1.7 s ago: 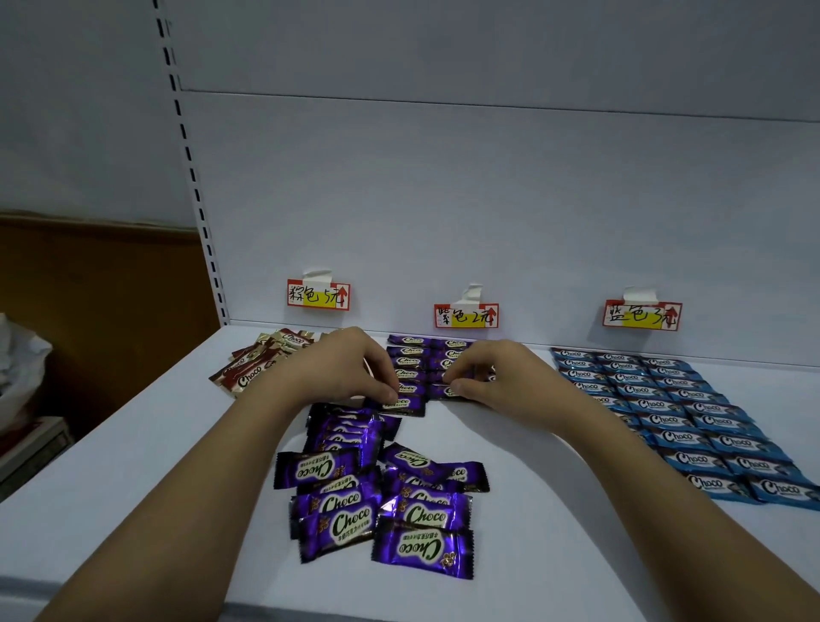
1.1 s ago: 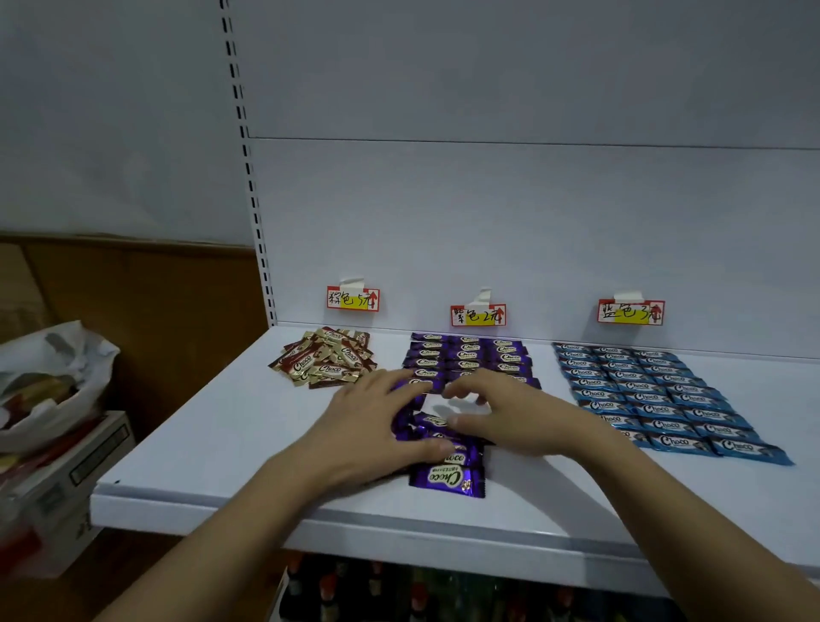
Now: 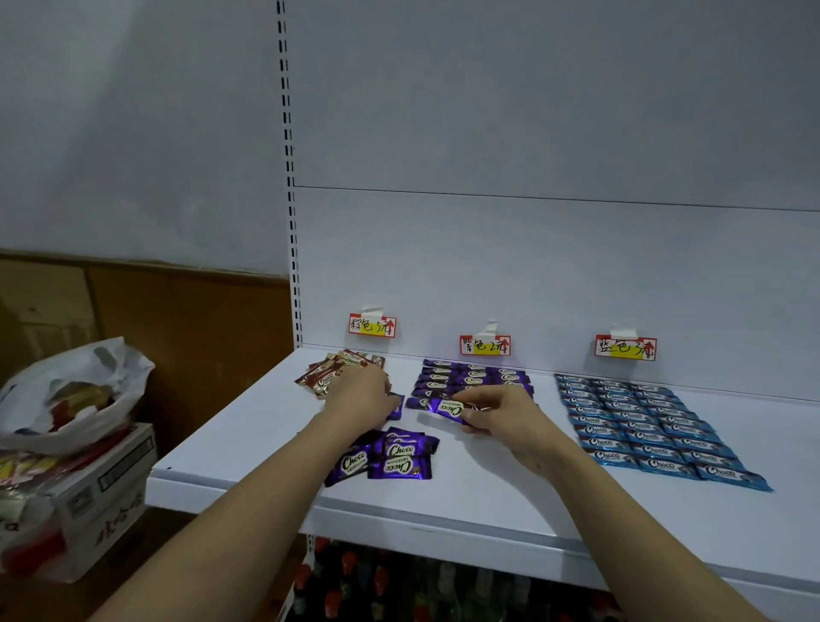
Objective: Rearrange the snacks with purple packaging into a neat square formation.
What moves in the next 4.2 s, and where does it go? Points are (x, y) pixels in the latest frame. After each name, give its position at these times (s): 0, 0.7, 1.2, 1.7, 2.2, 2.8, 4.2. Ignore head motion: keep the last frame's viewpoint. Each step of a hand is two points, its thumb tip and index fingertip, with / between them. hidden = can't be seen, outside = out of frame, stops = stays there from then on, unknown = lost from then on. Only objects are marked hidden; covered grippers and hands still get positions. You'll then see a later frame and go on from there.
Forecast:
purple Choco snack packet: (439, 408) (482, 379) (528, 368) (521, 390) (517, 409) stops
purple Choco snack packet: (393, 407) (410, 359) (478, 370) (482, 410) (479, 408) (479, 408) (469, 408)
left hand: (396, 396)/(386, 392) (408, 364)/(406, 362) (467, 376)/(464, 367) (477, 403)/(479, 395) (468, 412)/(479, 404) (463, 413)/(477, 403) (350, 474)/(357, 444)
right hand: (464, 416)/(452, 400) (487, 392)/(486, 377) (520, 371)/(523, 355) (519, 388)/(521, 382) (515, 405)/(510, 401) (505, 407)/(501, 402) (398, 475)/(386, 455)

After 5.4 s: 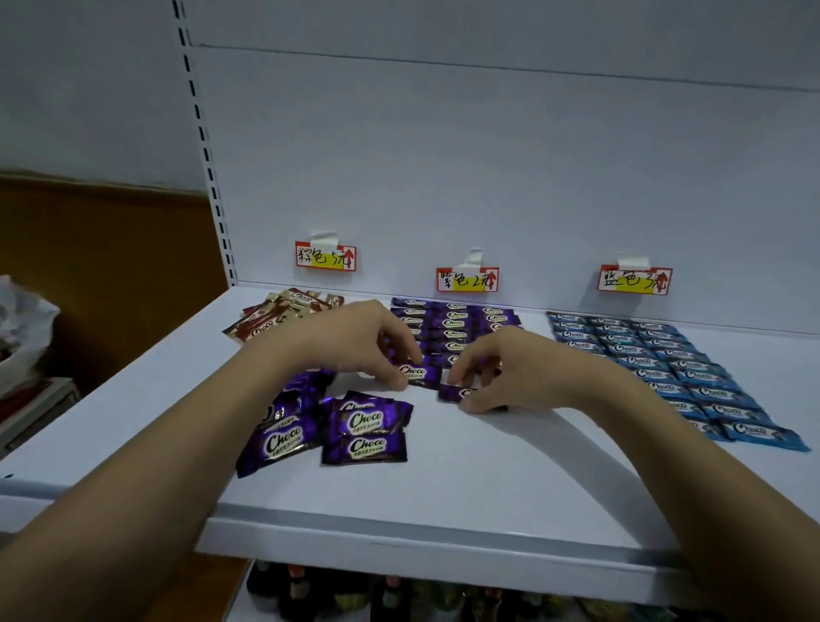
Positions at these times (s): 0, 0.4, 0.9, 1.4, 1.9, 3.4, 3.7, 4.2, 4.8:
purple Choco snack packet: (466, 395) (466, 356) (456, 369) (460, 377) (460, 377) (460, 377) (460, 377) (460, 377) hidden
purple Choco snack packet: (365, 449) (365, 449) (365, 449) (365, 449) (368, 446) (512, 376) (508, 382) stops
purple Choco snack packet: (281, 442) (281, 442) (281, 442) (281, 442) (284, 440) (392, 366) (399, 379) (402, 385) hidden
left hand: (412, 381)/(424, 363) (408, 370)/(418, 354) (402, 373)/(410, 361) (410, 304)/(411, 308) (328, 397)/(339, 387) (388, 368)/(403, 357) (396, 387)/(409, 376) (401, 385)/(408, 373) (376, 417)/(382, 394)
right hand: (456, 404)/(448, 389) (459, 363)/(453, 348) (444, 380)/(441, 369) (434, 338)/(427, 339) (357, 422)/(352, 420) (510, 382)/(490, 374) (500, 382)/(481, 374) (492, 390)/(473, 393) (397, 386)/(378, 389)

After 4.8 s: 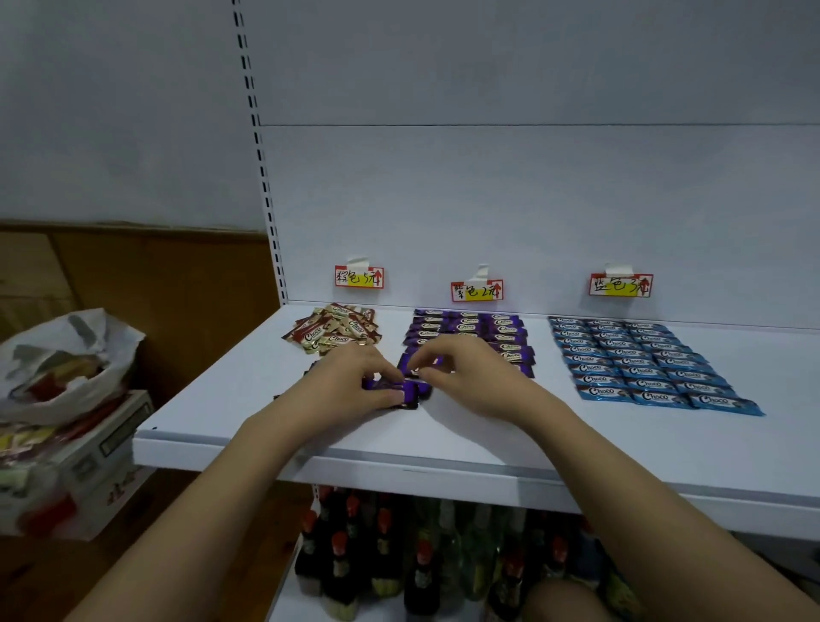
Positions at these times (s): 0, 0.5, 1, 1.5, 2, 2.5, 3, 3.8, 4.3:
purple Choco snack packet: (400, 394) (392, 388) (324, 372) (361, 332) (525, 355) (515, 368) (507, 376) (515, 381) (515, 381)
purple Choco snack packet: hidden (330, 366) (289, 353) (303, 333) (462, 353) (464, 372) stops
left hand: (403, 391)/(407, 375) (339, 362)/(337, 354) (296, 349)/(298, 342) (311, 329)/(315, 316) (458, 349)/(468, 340) (464, 372)/(470, 357) (467, 377)/(476, 367) (365, 345)/(376, 340) (333, 404)/(330, 387)
right hand: (418, 367)/(404, 369) (392, 389)/(394, 380) (322, 371)/(331, 370) (373, 338)/(367, 332) (535, 355)/(524, 348) (526, 365)/(513, 361) (515, 365)/(504, 363) (419, 362)/(411, 359) (341, 381)/(348, 377)

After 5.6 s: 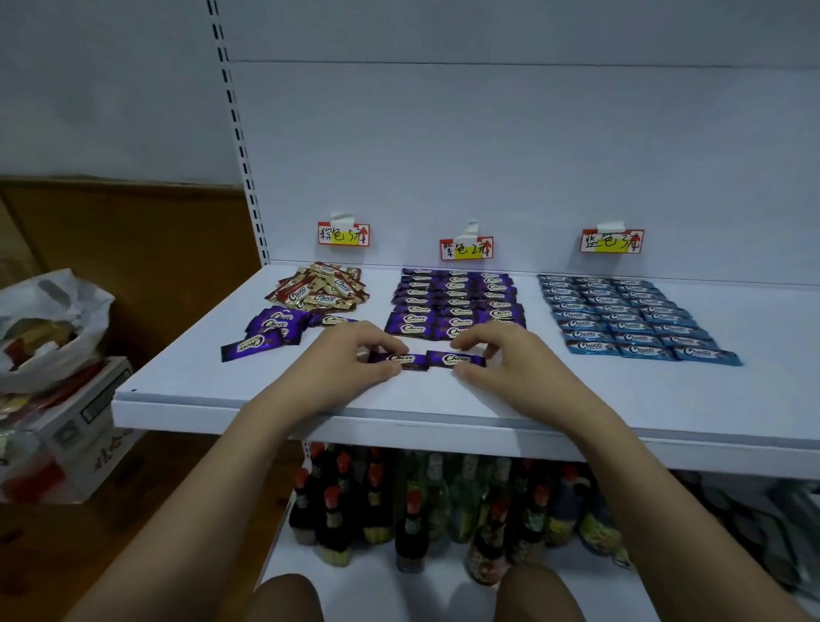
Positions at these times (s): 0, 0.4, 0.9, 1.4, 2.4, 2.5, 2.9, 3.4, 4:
purple Choco snack packet: (398, 360) (405, 343) (411, 343) (410, 343) (407, 344) (407, 344) (407, 344) (407, 344) hidden
purple Choco snack packet: (455, 360) (460, 345) (464, 345) stops
purple Choco snack packet: (333, 321) (333, 321) (333, 321) (325, 317) (355, 309) (359, 307) (432, 292) (516, 343) (524, 355)
purple Choco snack packet: (251, 345) (251, 345) (251, 345) (261, 337) (284, 317) (304, 304) (379, 320) (425, 370) (409, 358)
left hand: (400, 360)/(411, 346) (404, 345)/(411, 331) (412, 333)/(411, 328) (289, 314)/(277, 306) (290, 308)/(287, 299) (308, 309)/(299, 298) (385, 323)/(387, 308) (421, 361)/(431, 358) (405, 357)/(418, 345)
right hand: (455, 363)/(450, 347) (469, 345)/(457, 335) (465, 331)/(456, 332) (328, 304)/(338, 315) (353, 310)/(352, 298) (363, 310)/(359, 298) (434, 295)/(431, 282) (523, 334)/(511, 332) (456, 375)/(445, 371)

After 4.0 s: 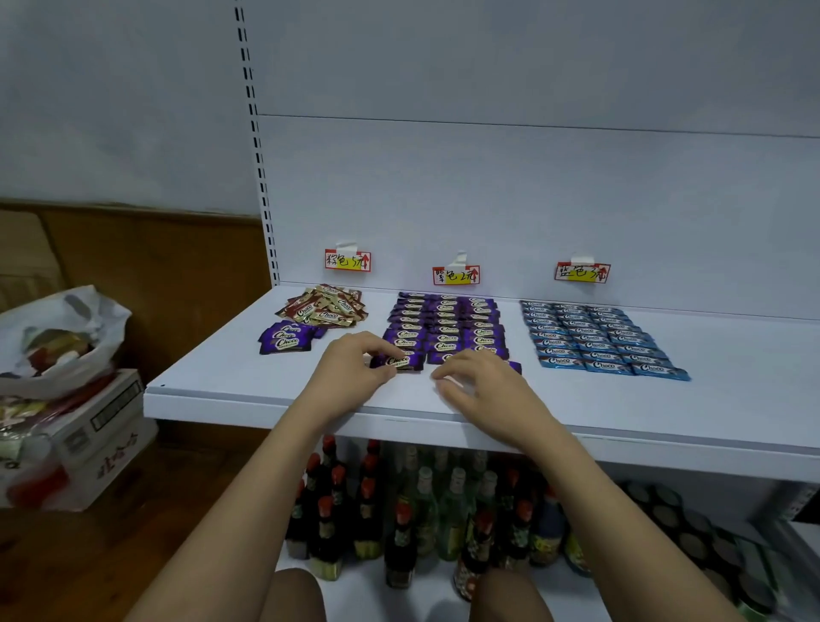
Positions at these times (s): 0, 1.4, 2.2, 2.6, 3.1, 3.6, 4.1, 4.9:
purple Choco snack packet: (398, 362) (371, 353) (371, 353) hidden hidden hidden hidden hidden
purple Choco snack packet: (286, 344) (252, 339) (342, 335) (444, 370) (447, 367) (444, 369) (452, 372) (452, 372)
purple Choco snack packet: (286, 333) (290, 334) (368, 328) (491, 354) (496, 361) (489, 370) (498, 374) (498, 374)
purple Choco snack packet: hidden hidden hidden (292, 333) (292, 333) (292, 333) (292, 332) (275, 341)
purple Choco snack packet: hidden hidden hidden (304, 323) (304, 323) (304, 323) (304, 323) (292, 309)
left hand: (396, 365)/(408, 354) (256, 345)/(257, 331) (341, 337)/(343, 318) (439, 362)/(448, 350) (455, 371)/(459, 355) (446, 359)/(449, 345) (294, 337)/(299, 321) (279, 347)/(287, 328)
right hand: (439, 379)/(430, 377) (287, 337)/(286, 335) (372, 325)/(364, 327) (498, 344)/(496, 348) (505, 349)/(499, 354) (494, 343)/(489, 346) (337, 320)/(328, 325) (310, 316)/(305, 310)

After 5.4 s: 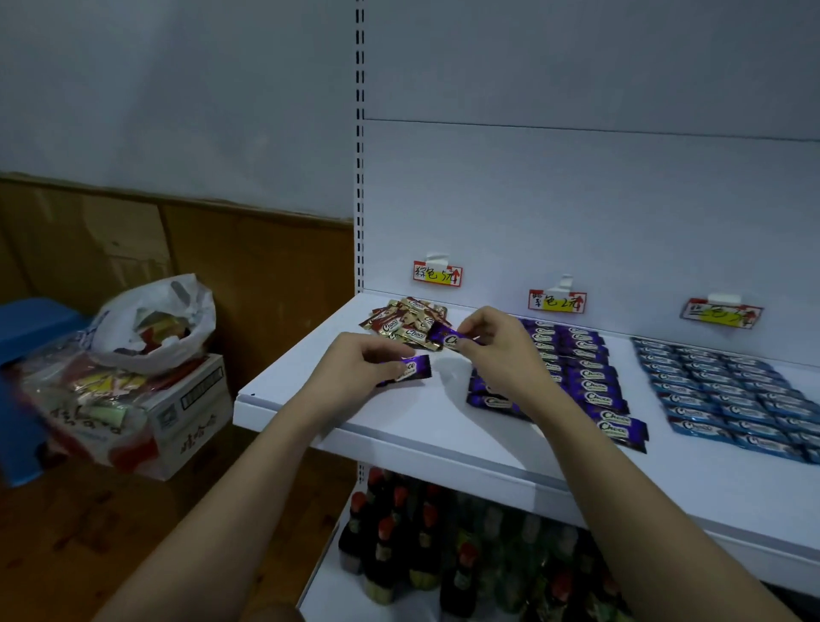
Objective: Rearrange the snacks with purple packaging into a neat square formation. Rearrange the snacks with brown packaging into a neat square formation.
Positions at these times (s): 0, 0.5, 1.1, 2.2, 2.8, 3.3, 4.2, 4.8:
purple Choco snack packet: (407, 368) (506, 432) (505, 427) hidden (504, 425) (504, 425) (504, 425) hidden
purple Choco snack packet: (450, 339) (590, 438) (595, 471) (554, 458) (554, 458) (595, 473) hidden hidden
purple Choco snack packet: hidden (393, 355) (393, 355) (374, 348) (462, 338) (615, 429) (643, 457) hidden
left hand: (405, 362)/(417, 352) (504, 420)/(513, 408) (513, 414)/(520, 401) (373, 389)/(374, 365) (465, 404)/(470, 389) (575, 454)/(584, 442) (434, 356)/(412, 315) (442, 334)/(428, 302)
right hand: (456, 340)/(458, 335) (568, 406)/(563, 400) (570, 429)/(559, 429) (396, 347)/(390, 361) (456, 343)/(460, 328) (622, 431)/(629, 428) (448, 329)/(451, 327) (430, 298)/(422, 312)

